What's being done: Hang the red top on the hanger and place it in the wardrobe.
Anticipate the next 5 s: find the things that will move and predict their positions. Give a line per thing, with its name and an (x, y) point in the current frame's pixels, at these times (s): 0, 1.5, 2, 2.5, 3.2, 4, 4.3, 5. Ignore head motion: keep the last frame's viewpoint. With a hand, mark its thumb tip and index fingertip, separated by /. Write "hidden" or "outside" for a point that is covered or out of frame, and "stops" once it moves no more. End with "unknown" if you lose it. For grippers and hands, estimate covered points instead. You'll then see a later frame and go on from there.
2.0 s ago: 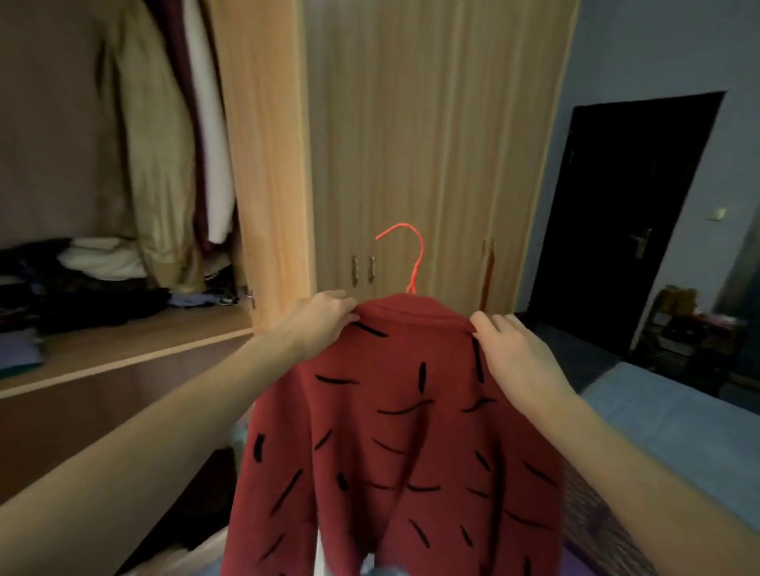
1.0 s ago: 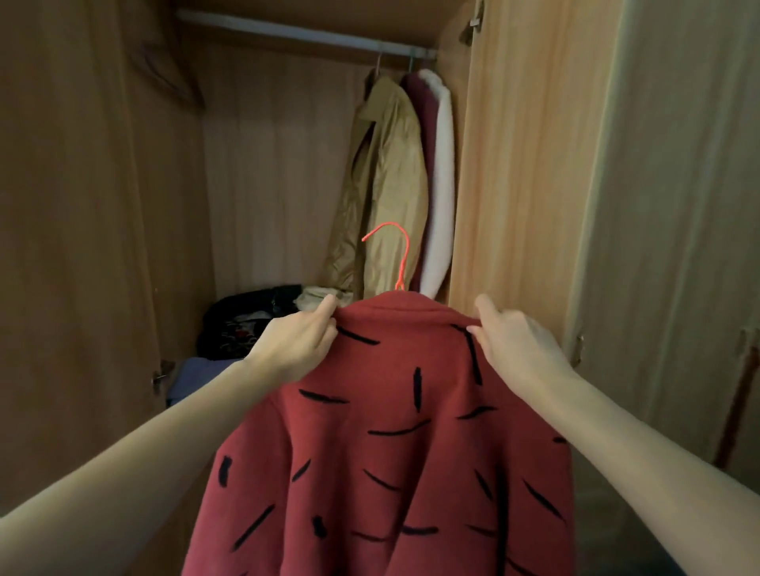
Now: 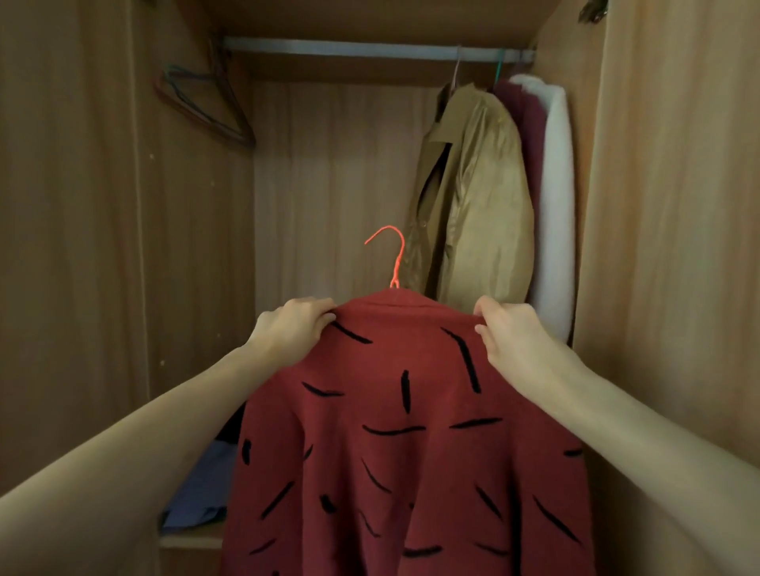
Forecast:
red black-dashed top on orange hanger: (401, 457) (363, 248) (408, 210) (432, 193) (402, 205) (385, 228) stops
left hand: (331, 310)/(332, 320) (376, 195)/(371, 188) (413, 156)/(414, 142) (420, 135)/(424, 122) (410, 153)/(412, 135) (391, 245)/(397, 225) (383, 262)/(387, 256) (425, 345)/(430, 312)
right hand: (485, 324)/(482, 326) (434, 154)/(438, 155) (465, 101)/(468, 99) (470, 62)/(478, 49) (438, 94)/(438, 78) (408, 211)/(411, 183) (412, 258)/(415, 241) (453, 347)/(468, 328)

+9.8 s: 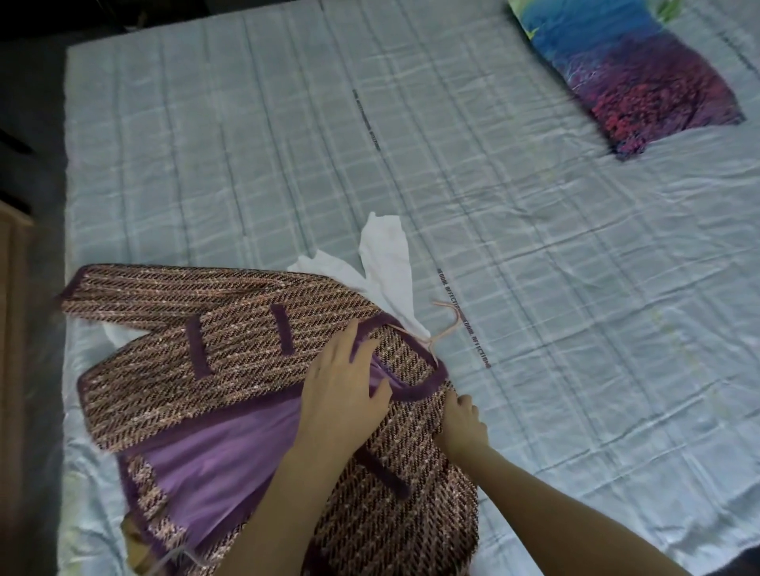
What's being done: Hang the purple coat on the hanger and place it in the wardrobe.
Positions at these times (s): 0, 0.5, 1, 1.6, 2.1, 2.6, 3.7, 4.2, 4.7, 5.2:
purple tweed coat on pink hanger: (291, 416) (290, 419) (296, 422) (302, 436) (297, 449) (324, 445) (262, 428) outside outside outside
left hand: (385, 374)/(373, 332) (374, 378)/(364, 335) (369, 383)/(359, 338) (382, 426)/(375, 377) (281, 464)/(283, 386) (169, 472)/(176, 357) unknown
right hand: (446, 437)/(449, 398) (459, 420)/(454, 390) (450, 409)/(457, 398) (444, 414)/(445, 402) (448, 439)/(431, 414) (487, 483)/(472, 474) unknown

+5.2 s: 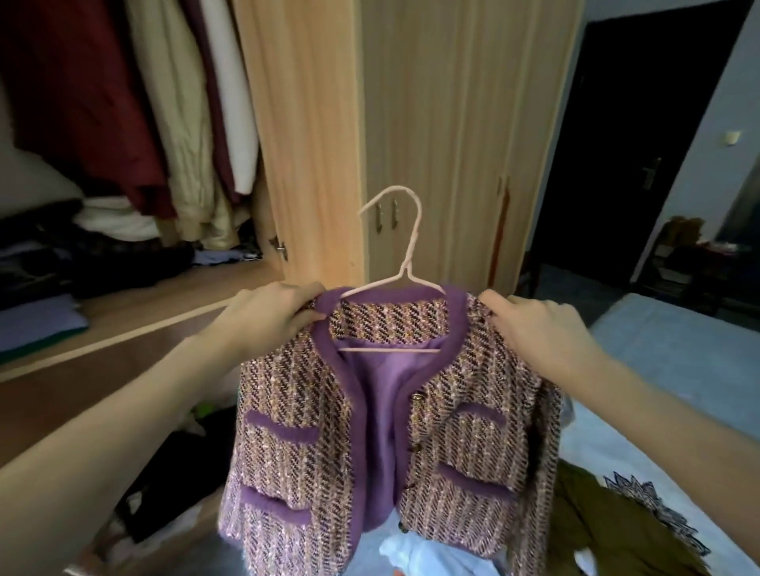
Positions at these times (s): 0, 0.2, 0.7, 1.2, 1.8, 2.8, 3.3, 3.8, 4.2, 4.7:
purple tweed coat on pink hanger: (386, 433) (323, 420) (235, 385) (162, 365) (104, 286) (54, 118) (34, 53) outside outside (1, 7)
left hand: (325, 312)/(324, 300) (251, 308)/(251, 287) (149, 263)/(156, 240) (26, 224)/(23, 210) outside outside outside outside outside outside
right hand: (487, 319)/(486, 303) (418, 296)/(414, 280) (307, 253)/(297, 242) (207, 221)/(218, 222) (116, 149)/(141, 147) outside outside outside outside outside

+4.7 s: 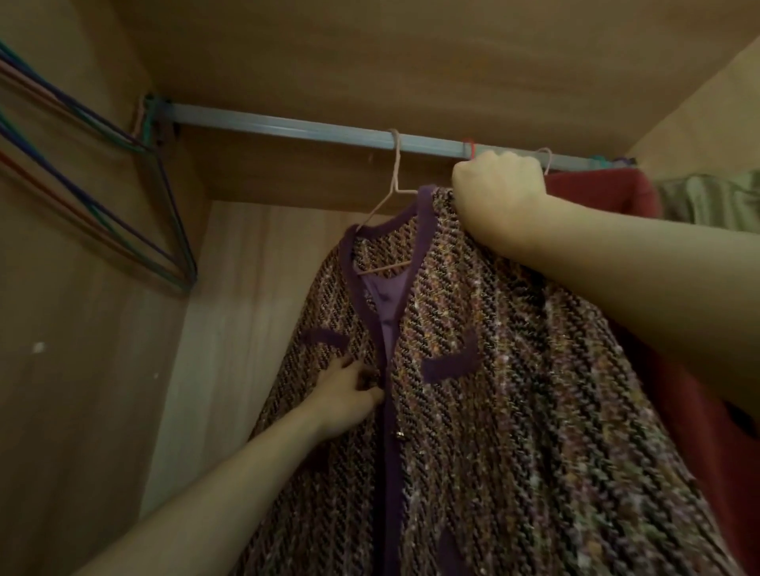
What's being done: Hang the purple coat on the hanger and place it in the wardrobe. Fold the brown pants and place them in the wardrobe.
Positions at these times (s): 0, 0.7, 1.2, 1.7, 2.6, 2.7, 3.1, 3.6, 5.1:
purple tweed coat on pink hanger: (439, 398) (447, 467) (447, 467) (447, 467) (447, 467) hidden hidden hidden hidden
left hand: (385, 391)/(375, 373) (379, 440)/(363, 423) outside/(403, 469) unknown
right hand: (473, 175)/(472, 177) (481, 303)/(485, 277) outside/(557, 519) unknown

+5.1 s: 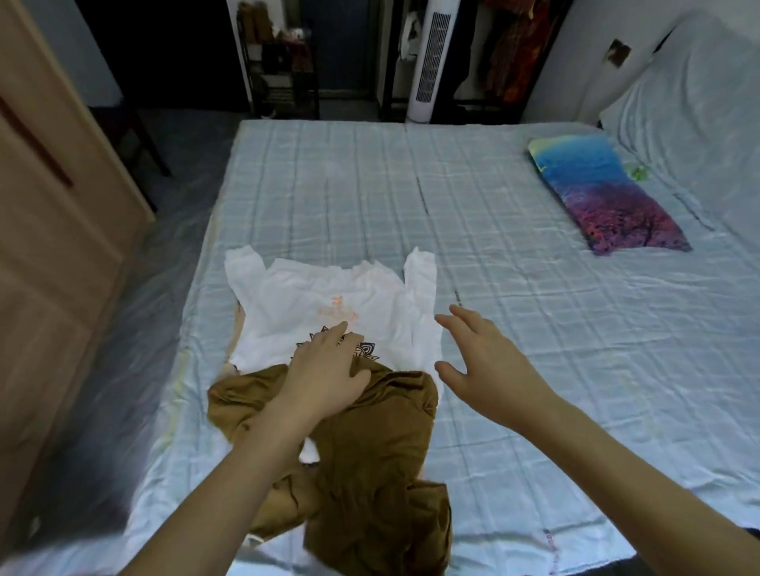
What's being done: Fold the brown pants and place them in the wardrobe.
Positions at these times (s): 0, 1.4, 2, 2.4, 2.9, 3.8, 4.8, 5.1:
brown pants: (356, 463) (356, 463) (348, 438) (344, 456) (359, 482) (386, 468) (434, 388) (462, 339)
left hand: (367, 367)/(362, 330) (366, 391)/(359, 377) (346, 388)/(345, 374) (332, 418)/(333, 417) (323, 465)/(318, 467) (342, 424)/(331, 404) (356, 262)/(360, 259) (368, 205)/(375, 206)
right hand: (436, 361)/(436, 310) (393, 376)/(383, 358) (386, 371)/(384, 373) (387, 412)/(386, 416) (414, 442)/(414, 435) (448, 386)/(449, 376) (508, 257)/(505, 251) (538, 192)/(534, 191)

